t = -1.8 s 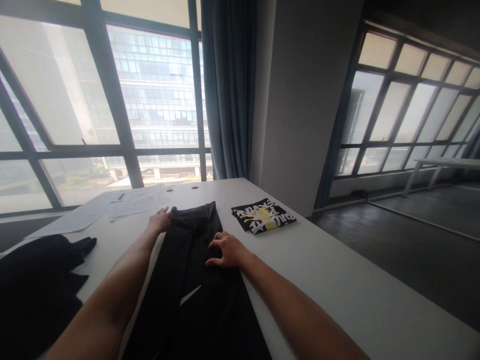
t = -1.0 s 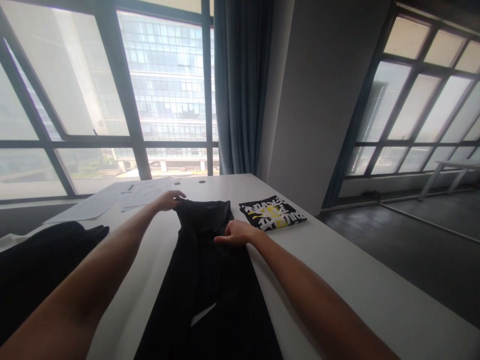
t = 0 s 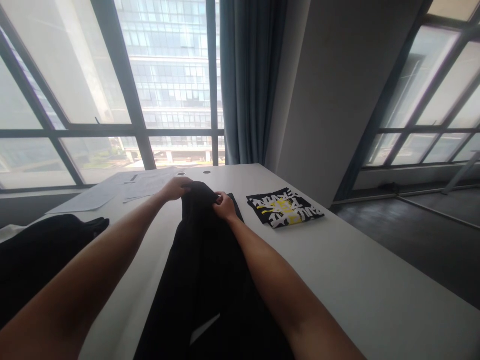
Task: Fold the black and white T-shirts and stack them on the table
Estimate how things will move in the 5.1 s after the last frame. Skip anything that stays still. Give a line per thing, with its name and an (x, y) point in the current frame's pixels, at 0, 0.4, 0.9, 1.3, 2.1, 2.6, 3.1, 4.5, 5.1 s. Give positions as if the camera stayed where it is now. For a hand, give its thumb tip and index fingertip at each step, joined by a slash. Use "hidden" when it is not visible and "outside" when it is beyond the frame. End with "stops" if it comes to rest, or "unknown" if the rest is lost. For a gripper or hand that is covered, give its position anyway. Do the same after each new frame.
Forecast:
black T-shirt: (209, 275) (207, 275) (206, 275) (208, 276) (212, 269) (206, 262) (203, 246) (199, 259) (201, 273)
left hand: (190, 190)/(196, 185) (189, 193)/(192, 191) (189, 193)/(192, 190) (204, 212)/(197, 204) (207, 220)/(205, 210) (196, 204)/(193, 197) (201, 227)/(196, 216) (197, 308)/(200, 278) (194, 326)/(197, 320)
right hand: (215, 205)/(214, 194) (216, 204)/(215, 196) (219, 211)/(216, 203) (204, 220)/(211, 207) (206, 211)/(214, 200) (199, 238)/(207, 222) (204, 226)/(210, 215) (214, 314)/(209, 304) (215, 302)/(223, 294)

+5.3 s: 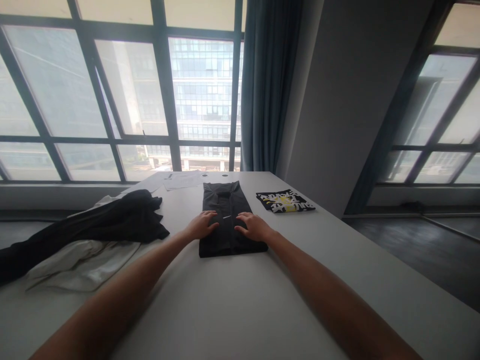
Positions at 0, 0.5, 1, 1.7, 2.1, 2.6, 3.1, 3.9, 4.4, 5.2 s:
left hand: (220, 225)/(220, 218) (216, 210)/(215, 205) (217, 207)/(212, 200) (217, 240)/(223, 231) (194, 248)/(206, 246) (205, 243)/(207, 238) (215, 249)/(215, 243) (204, 222)/(202, 221) (204, 199)/(205, 199) (211, 205)/(209, 199)
right hand: (236, 228)/(235, 221) (238, 226)/(238, 222) (238, 228)/(238, 224) (242, 228)/(240, 226) (264, 236)/(253, 232) (251, 226)/(249, 226) (252, 242)/(248, 235) (253, 209)/(251, 208) (246, 198)/(245, 198) (241, 204)/(245, 198)

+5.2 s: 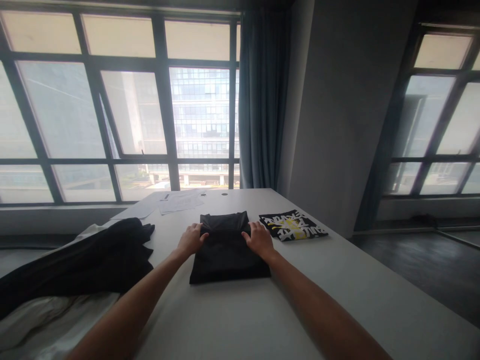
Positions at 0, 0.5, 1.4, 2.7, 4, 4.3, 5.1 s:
black T-shirt: (227, 249) (227, 246) (227, 261) (233, 264) (219, 240) (216, 244) (225, 269)
left hand: (208, 234)/(207, 227) (225, 260)/(220, 247) (229, 271)/(224, 252) (242, 288)/(243, 265) (201, 263)/(204, 260) (185, 264)/(189, 259) (195, 239)/(192, 237)
right hand: (243, 233)/(247, 224) (235, 254)/(241, 243) (230, 258)/(232, 240) (243, 252)/(248, 241) (238, 252)/(239, 244) (251, 256)/(249, 253) (250, 231)/(254, 236)

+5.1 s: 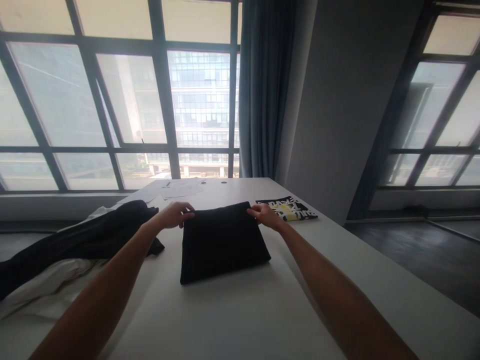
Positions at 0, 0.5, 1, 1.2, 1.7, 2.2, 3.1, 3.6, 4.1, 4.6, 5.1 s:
black T-shirt: (223, 241) (223, 246) (221, 248) (221, 248) (217, 243) (228, 231) (224, 230) (226, 230) (234, 220) (266, 202) (286, 201)
left hand: (196, 215)/(194, 214) (196, 222)/(196, 219) (225, 246)/(221, 236) (219, 242)/(211, 231) (207, 232)/(197, 226) (225, 246)/(224, 233) (232, 253)/(233, 238) (227, 255)/(231, 240) (223, 250)/(223, 234) stops
right hand: (245, 210)/(249, 214) (243, 219)/(246, 216) (222, 240)/(226, 229) (228, 234)/(236, 225) (216, 244)/(218, 230) (233, 232)/(237, 224) (246, 227)/(252, 221) (246, 228)/(248, 215) (256, 213)/(250, 204) (281, 187)/(274, 181) (303, 185)/(299, 181)

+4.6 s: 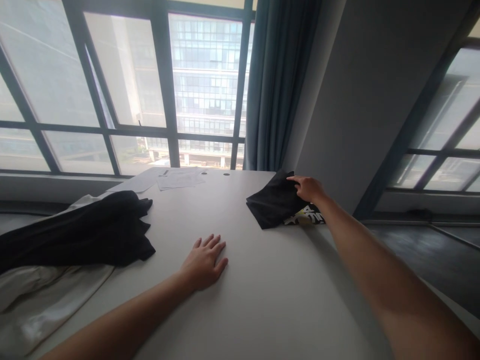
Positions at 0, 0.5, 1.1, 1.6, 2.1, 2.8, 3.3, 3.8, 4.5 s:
black T-shirt: (276, 201) (297, 201) (295, 203) (293, 200) (298, 204) (306, 211) stops
black T-shirt: (83, 235) (83, 235) (83, 235) (83, 235) (83, 235) (83, 235) (83, 235) (93, 244) (119, 265)
left hand: (227, 259)/(227, 243) (227, 258)/(227, 243) (227, 258)/(228, 243) (227, 259)/(227, 243) (227, 259)/(226, 243) (226, 260)/(226, 244) (167, 230)/(166, 215) unknown
right hand: (296, 186)/(287, 178) (321, 184)/(315, 179) (312, 185)/(305, 182) (310, 181)/(302, 177) unknown

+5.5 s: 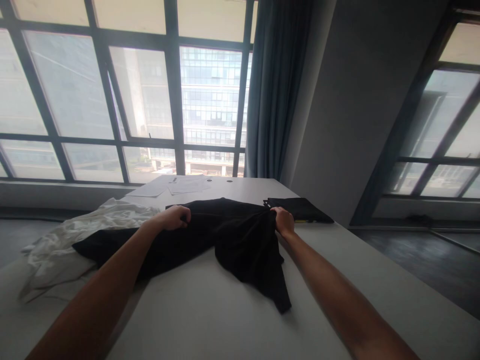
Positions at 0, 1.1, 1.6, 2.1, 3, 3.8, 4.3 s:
black T-shirt: (206, 230) (218, 226) (212, 226) (217, 217) (215, 222) (222, 220) (219, 221)
left hand: (183, 224)/(187, 221) (161, 208)/(163, 208) (179, 209)/(175, 208) unknown
right hand: (277, 212)/(271, 210) (254, 234)/(254, 230) (248, 247)/(244, 237) (261, 200)/(260, 204) (263, 231)/(252, 218) (278, 205)/(274, 207) (262, 216)/(261, 208)

